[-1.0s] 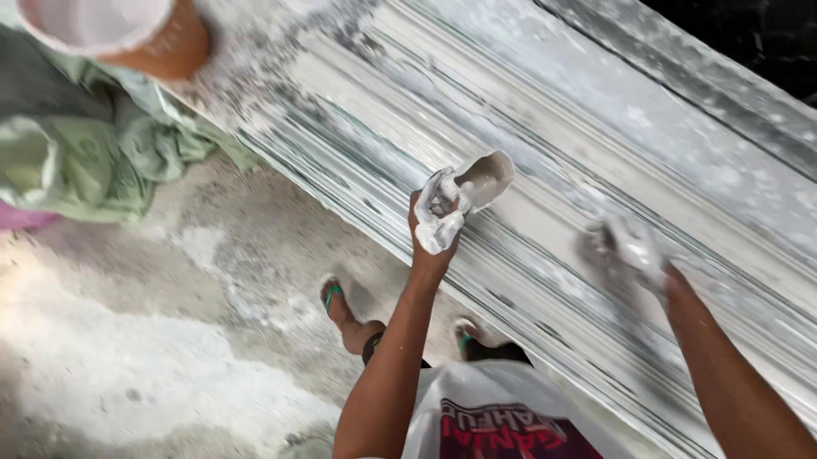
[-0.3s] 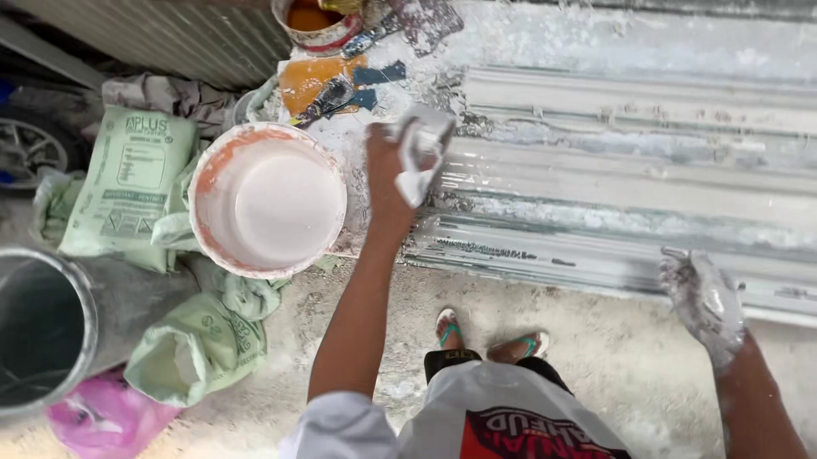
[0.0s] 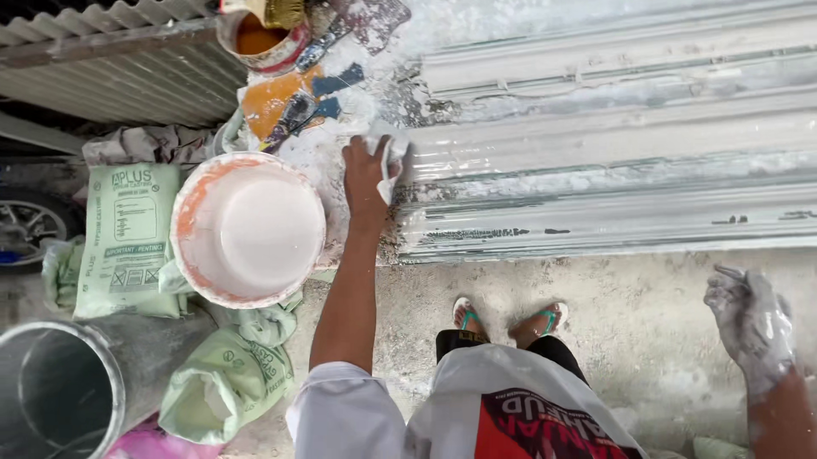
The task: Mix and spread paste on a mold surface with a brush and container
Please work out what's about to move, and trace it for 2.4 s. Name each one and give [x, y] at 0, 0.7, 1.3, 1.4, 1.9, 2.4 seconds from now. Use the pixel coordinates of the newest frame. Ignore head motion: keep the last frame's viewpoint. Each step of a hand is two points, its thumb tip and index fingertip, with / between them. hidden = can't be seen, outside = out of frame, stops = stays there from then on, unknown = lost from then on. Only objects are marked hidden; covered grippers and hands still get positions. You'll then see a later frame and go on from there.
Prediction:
plaster-coated plastic scoop: [388, 158] [372, 161] [280, 238] [285, 236] [258, 228] [378, 231]
left hand: [388, 162]/[384, 134] [375, 161]/[351, 140] [279, 247]/[276, 213] [292, 236]/[282, 214] [230, 242]/[240, 230] [356, 241]/[358, 214]
right hand: [753, 269]/[720, 270] [759, 293]/[728, 288] [720, 260]/[703, 258] [722, 256]/[698, 255] [722, 286]/[717, 273] [736, 294]/[714, 292]

